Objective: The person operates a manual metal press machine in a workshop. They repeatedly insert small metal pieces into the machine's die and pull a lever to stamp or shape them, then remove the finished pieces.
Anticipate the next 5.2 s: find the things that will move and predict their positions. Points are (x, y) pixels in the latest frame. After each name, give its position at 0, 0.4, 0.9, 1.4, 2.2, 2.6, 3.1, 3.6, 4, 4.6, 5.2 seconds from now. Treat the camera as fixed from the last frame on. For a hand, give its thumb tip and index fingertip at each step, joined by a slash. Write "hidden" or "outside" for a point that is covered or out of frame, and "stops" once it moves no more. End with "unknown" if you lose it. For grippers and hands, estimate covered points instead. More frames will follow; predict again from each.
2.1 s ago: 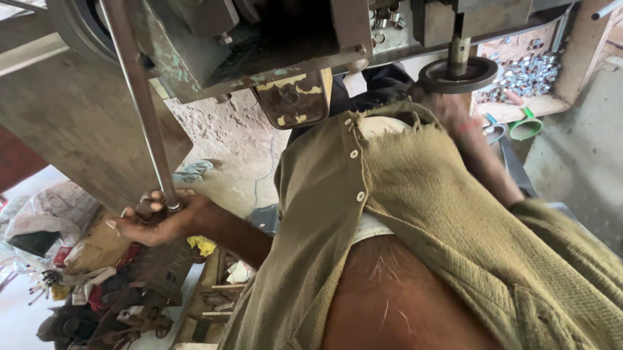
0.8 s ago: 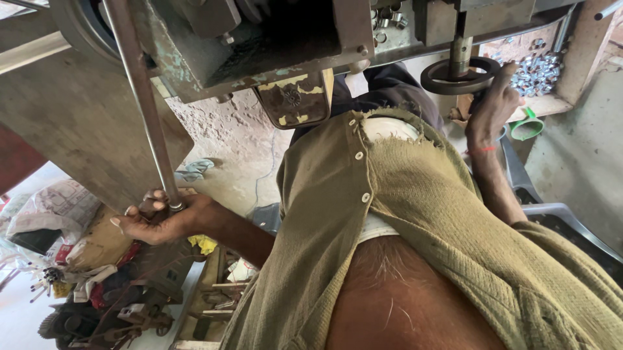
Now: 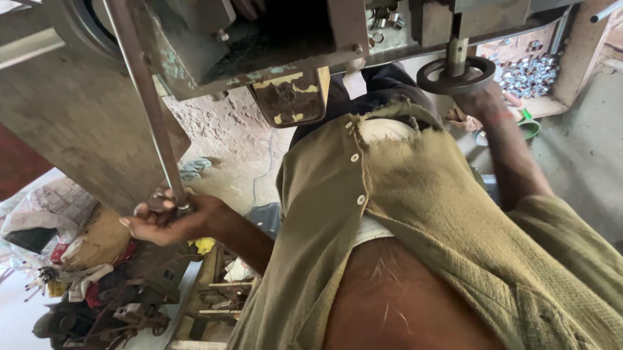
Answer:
left hand: (126, 223)/(140, 206) (117, 224)/(127, 207) (120, 226)/(115, 207) (117, 226)/(124, 206) (116, 226)/(127, 207) (124, 225)/(137, 207) (116, 226)/(114, 207) (113, 226)/(115, 212) (114, 227)/(123, 208) (121, 227)/(120, 211) (113, 224)/(130, 207)
right hand: (445, 83)/(441, 79) (442, 107)/(457, 82) (489, 74)/(464, 91) (521, 67)/(477, 65) (453, 100)/(446, 104) (453, 79)/(447, 75) (431, 86)/(432, 82) (519, 65)/(475, 65) (523, 64)/(476, 66) (463, 74)/(460, 72) (441, 88)/(439, 84)

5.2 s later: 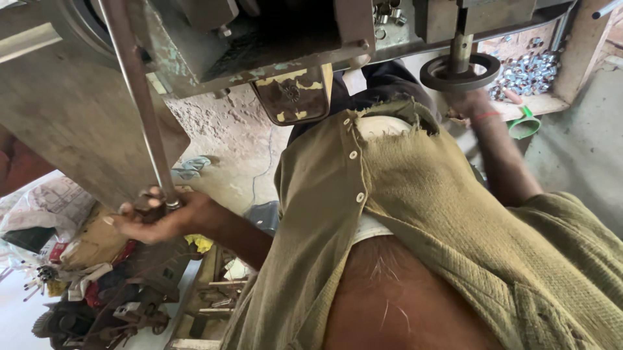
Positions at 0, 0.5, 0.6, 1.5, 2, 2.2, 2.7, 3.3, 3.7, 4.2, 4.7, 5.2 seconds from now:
long metal lever: (143, 102) (136, 95) (136, 94) (133, 93) (137, 94) (139, 92) (132, 93) stops
right hand: (439, 81)/(437, 77) (428, 87)/(431, 78) (464, 80)/(448, 82) (414, 84)/(412, 85) (421, 81)/(425, 82) (450, 75)/(450, 67) (425, 83)/(426, 80) (519, 57)/(473, 54) (434, 86)/(431, 89) (425, 101)/(427, 113) (420, 94)/(428, 77) (461, 74)/(448, 81)

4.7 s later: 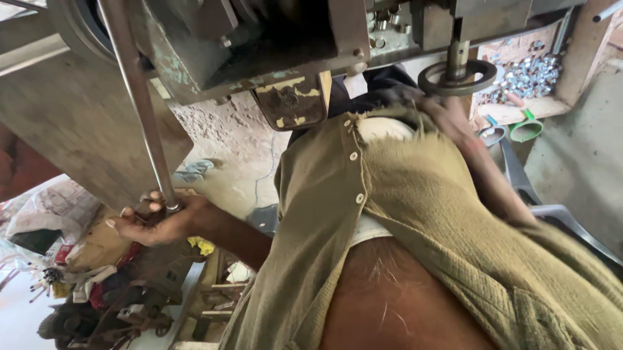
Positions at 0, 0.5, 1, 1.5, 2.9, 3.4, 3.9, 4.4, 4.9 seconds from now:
left hand: (111, 229)/(125, 213) (115, 232)/(125, 213) (118, 232)/(128, 214) (116, 232)/(123, 212) (115, 230)/(127, 214) (117, 230)/(130, 211) (114, 229)/(129, 214) (114, 229)/(126, 213) (125, 230)/(136, 212)
right hand: (420, 100)/(427, 83) (460, 81)/(448, 87) (520, 65)/(476, 63) (432, 90)/(432, 89) (430, 92)/(428, 97) (518, 68)/(472, 62) (519, 65)/(474, 68) (471, 80)/(468, 73) (447, 77)/(447, 75)

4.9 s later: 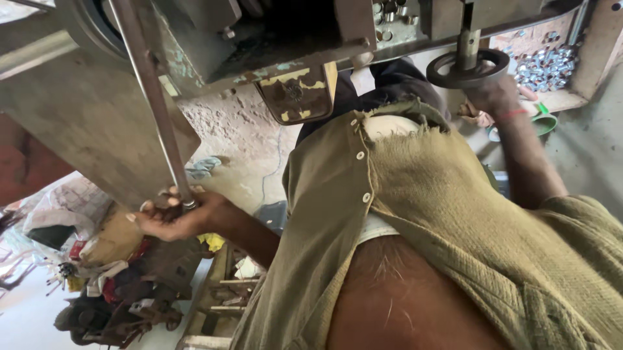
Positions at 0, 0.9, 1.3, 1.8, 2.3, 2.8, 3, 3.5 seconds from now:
right hand: (456, 76)/(456, 73) (529, 65)/(483, 57) (536, 62)/(488, 82) (463, 72)/(465, 68) (462, 79)/(459, 72) (478, 68)/(474, 56) (450, 88)/(447, 85) (531, 65)/(486, 59)

